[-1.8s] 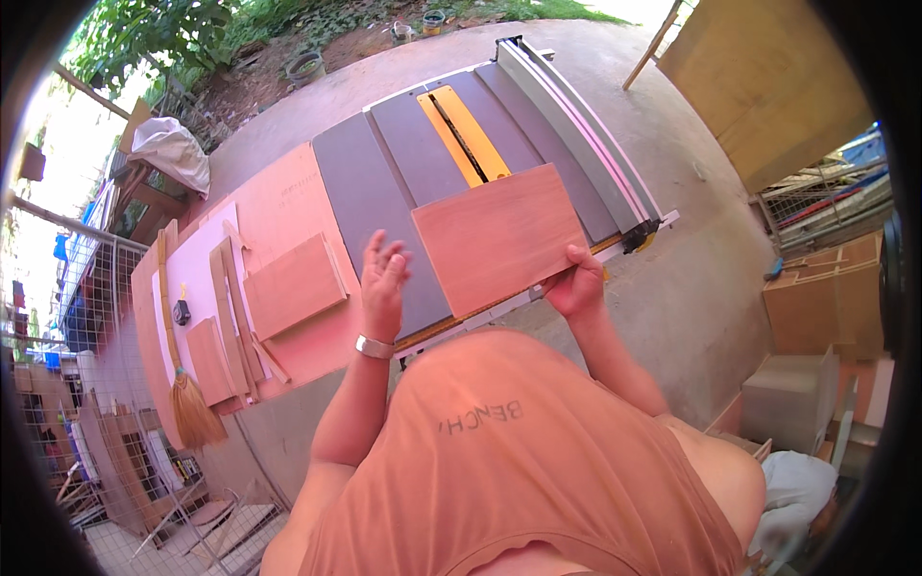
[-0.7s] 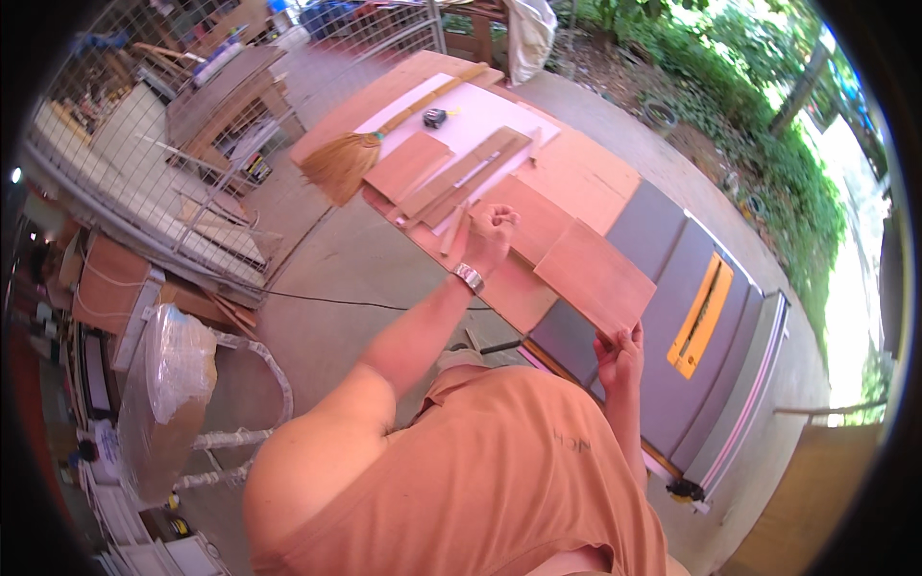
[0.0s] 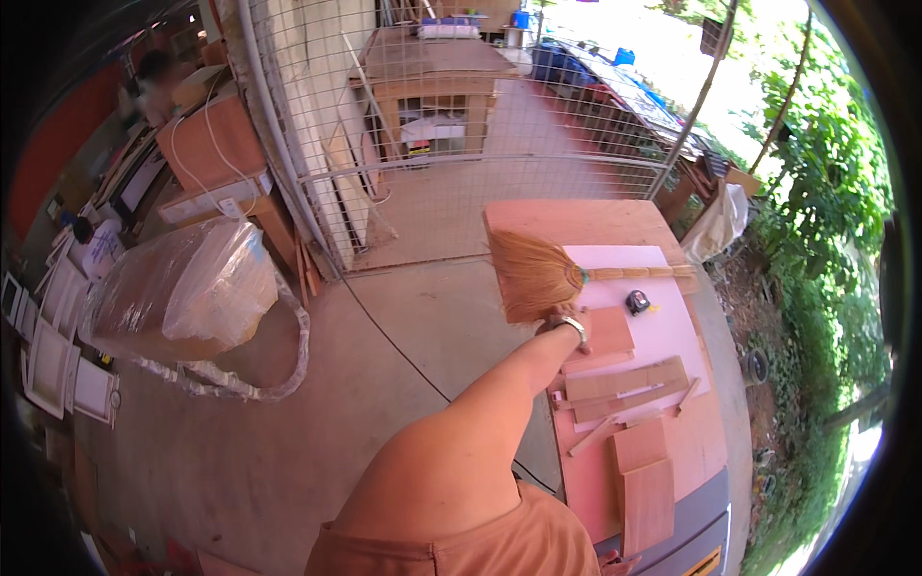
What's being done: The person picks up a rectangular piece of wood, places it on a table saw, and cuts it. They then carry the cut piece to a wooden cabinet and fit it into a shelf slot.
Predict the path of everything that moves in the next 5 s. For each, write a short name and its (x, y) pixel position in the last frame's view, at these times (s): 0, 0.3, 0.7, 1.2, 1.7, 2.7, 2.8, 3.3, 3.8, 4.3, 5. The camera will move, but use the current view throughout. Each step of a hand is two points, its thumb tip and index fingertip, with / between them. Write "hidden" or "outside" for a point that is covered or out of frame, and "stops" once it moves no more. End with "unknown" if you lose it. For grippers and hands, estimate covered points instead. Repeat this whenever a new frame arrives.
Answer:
larger plain plywood panel: (648, 505) (642, 496) (633, 497) outside outside hidden hidden hidden hidden hidden hidden
small plywood shelf board with thick edge: (602, 337) (608, 353) (632, 336) (505, 352) (251, 491) (97, 499) (90, 486) (66, 439) (44, 369) (52, 307) (70, 255)
left hand: (586, 351)/(581, 306) (598, 369)/(595, 321) (629, 333)/(629, 321) (482, 349)/(501, 345) (260, 487)/(267, 478) (97, 504)/(102, 508) (88, 496)/(93, 498) (57, 457)/(64, 458) (48, 373)/(54, 378) (55, 323)/(63, 321) (84, 257)/(86, 257)
right hand: (611, 514)/(635, 514) (597, 470)/(623, 466) (594, 462)/(619, 456) (591, 471)/(616, 463) (528, 511)/(546, 488) (130, 498)/(123, 487) (122, 486)/(117, 478) (96, 434)/(95, 433) (56, 380)/(54, 367) (61, 311)/(63, 305) (75, 256)/(86, 249)

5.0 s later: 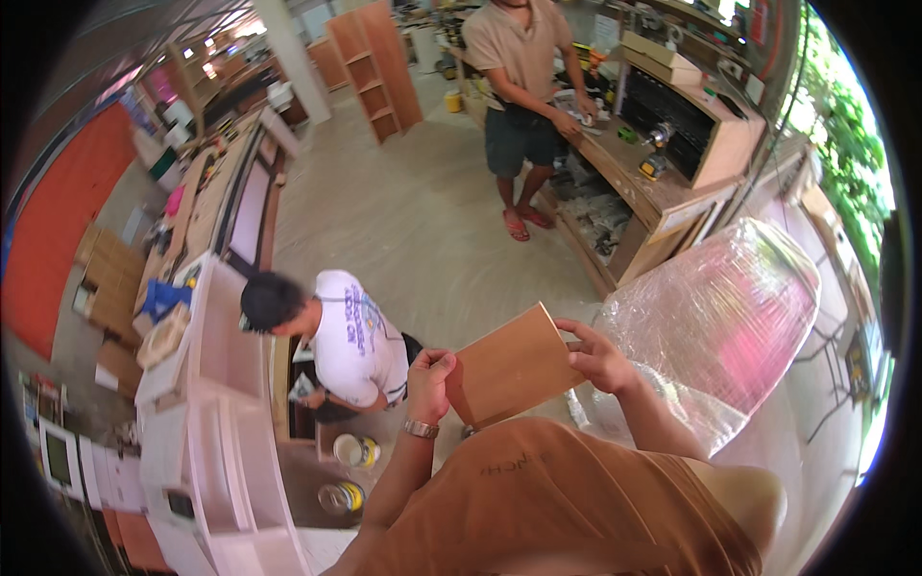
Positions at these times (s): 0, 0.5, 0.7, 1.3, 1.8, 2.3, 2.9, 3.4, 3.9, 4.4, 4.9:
small plywood shelf board with thick edge: (511, 366) (475, 269) (461, 223) (407, 153) (396, 110) (382, 85) (361, 65) (360, 66) (361, 66) (358, 57) (357, 56)
left hand: (452, 354)/(449, 353) (432, 268)/(443, 268) (420, 226)/(431, 231) (370, 169)/(387, 169) (364, 114)/(378, 118) (371, 91)/(377, 93) (355, 71)/(357, 71) (356, 71)/(357, 72) (357, 71)/(358, 71) (351, 61)/(352, 62) (350, 60)/(350, 61)
right hand: (568, 354)/(553, 321) (519, 254)/(529, 234) (496, 204)/(505, 187) (434, 131)/(433, 134) (418, 108)/(418, 109) (400, 80)/(399, 82) (423, 94)/(429, 97) (436, 108)/(442, 111) (434, 102)/(440, 105) stops

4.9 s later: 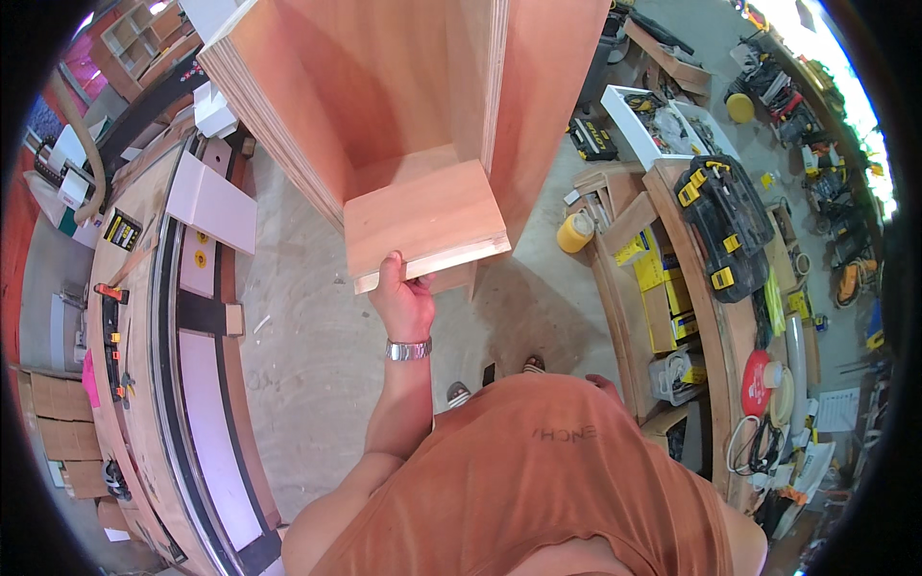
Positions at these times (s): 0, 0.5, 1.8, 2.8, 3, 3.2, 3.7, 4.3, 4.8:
small plywood shelf board with thick edge: (425, 225) (423, 224) (417, 224) (424, 238) (423, 240) (420, 237) (418, 230) (441, 243) (443, 246)
left hand: (391, 252)/(392, 243) (389, 252)/(387, 241) (364, 241)/(343, 211) (380, 253)/(356, 229) (380, 253)/(360, 230) (379, 250)/(358, 228) (375, 243)/(357, 224) (401, 257)/(384, 246) (400, 256)/(385, 247)
right hand: (583, 383)/(586, 375) (521, 229)/(506, 218) (468, 219)/(472, 172) (475, 232)/(473, 187) (474, 233)/(471, 192) (469, 230)/(470, 193) (467, 223)/(466, 191) (487, 234)/(483, 206) (491, 236)/(488, 208)

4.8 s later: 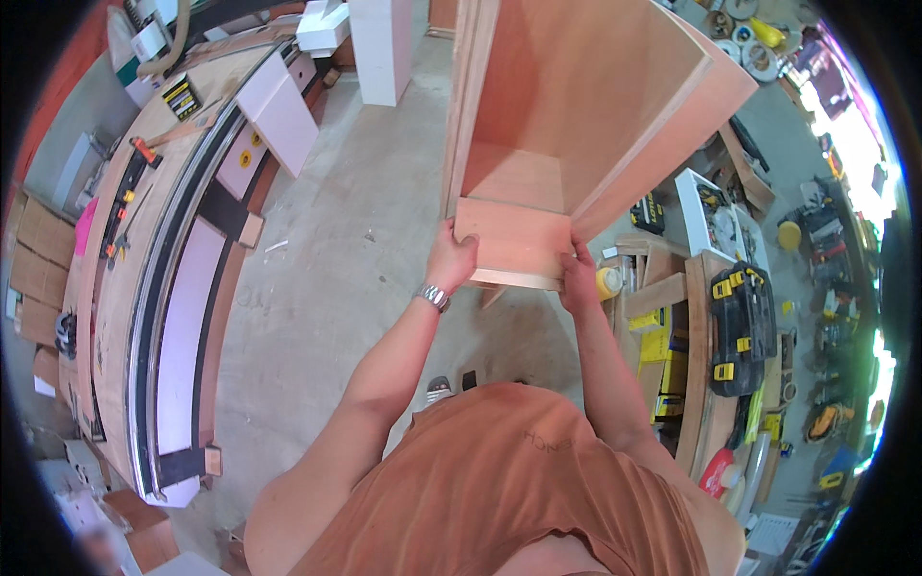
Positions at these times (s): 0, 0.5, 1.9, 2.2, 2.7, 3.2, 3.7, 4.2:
small plywood shelf board with thick edge: (513, 243) (508, 240) (511, 259) (515, 255) (502, 256) (496, 252) (498, 255) (502, 272)
left hand: (472, 235)/(459, 221) (469, 233)/(457, 218) (465, 217)/(447, 199) (466, 226)/(440, 195) (451, 226)/(439, 203) (443, 219)/(434, 228) (458, 217)/(457, 228) (459, 244)/(465, 247)
right hand: (559, 252)/(563, 228) (557, 253)/(561, 220) (561, 270)/(567, 245) (566, 267)/(572, 241) (554, 269)/(562, 244) (542, 268)/(554, 237) (548, 269)/(560, 239) (549, 278)/(554, 245)

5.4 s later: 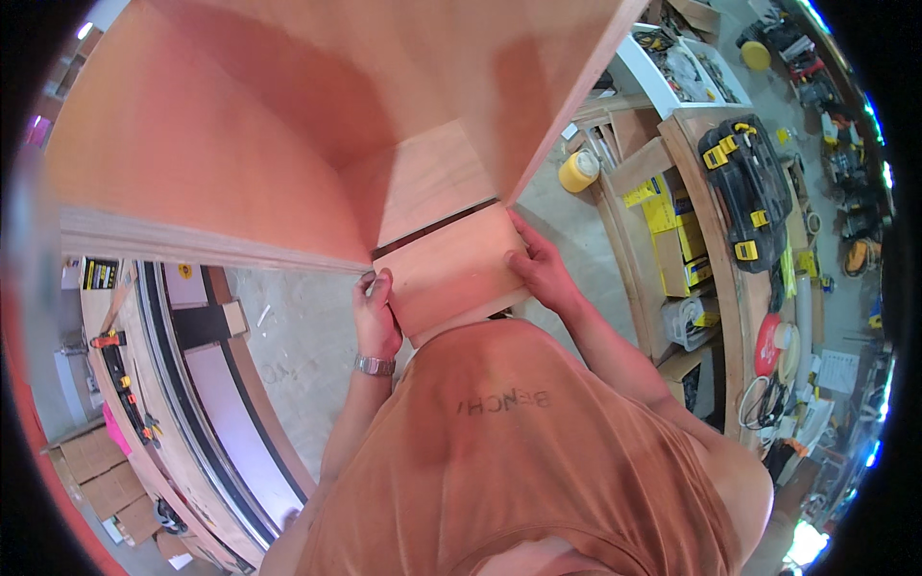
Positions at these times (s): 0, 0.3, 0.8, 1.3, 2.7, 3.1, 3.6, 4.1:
small plywood shelf board with thick edge: (451, 271) (445, 269) (450, 261) (452, 267) (450, 257) (449, 254) (445, 255) (452, 252)
left hand: (383, 272)/(378, 271) (378, 267)/(361, 257) (379, 257)/(360, 247) (391, 267)/(359, 250) (388, 255)/(354, 245) stops
right hand: (508, 255)/(506, 213) (505, 254)/(506, 211) (503, 245)/(504, 202) (501, 250)/(513, 200) (495, 224)/(506, 202) stops

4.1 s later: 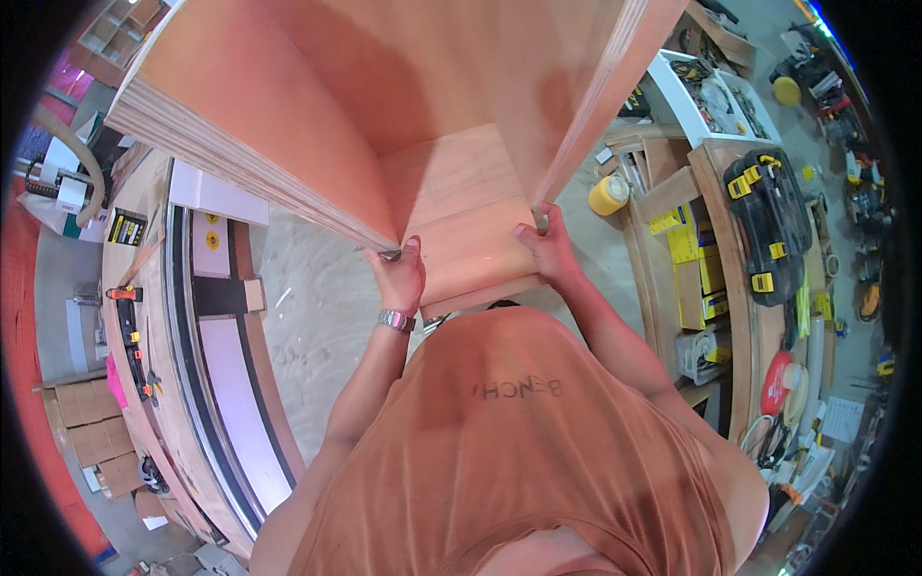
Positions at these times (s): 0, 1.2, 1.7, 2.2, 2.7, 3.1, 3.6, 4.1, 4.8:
small plywood shelf board with thick edge: (477, 253) (469, 240) (466, 231) (452, 215) (444, 171) (445, 174) (453, 173) stops
left hand: (415, 242)/(387, 229) (423, 246)/(387, 225) (420, 235)/(390, 215) (371, 197)/(341, 182) (362, 192)/(347, 183) (363, 195)/(346, 184) (424, 346)/(420, 339) (620, 424)/(604, 412) (664, 396)/(622, 402)
right hand: (517, 226)/(533, 205) (520, 212)/(533, 174) (507, 277)/(508, 231) (477, 267)/(452, 222) (447, 218)/(432, 164) (439, 220)/(432, 162) (552, 339)/(551, 326) (578, 353)/(584, 356) (578, 353)/(583, 357)

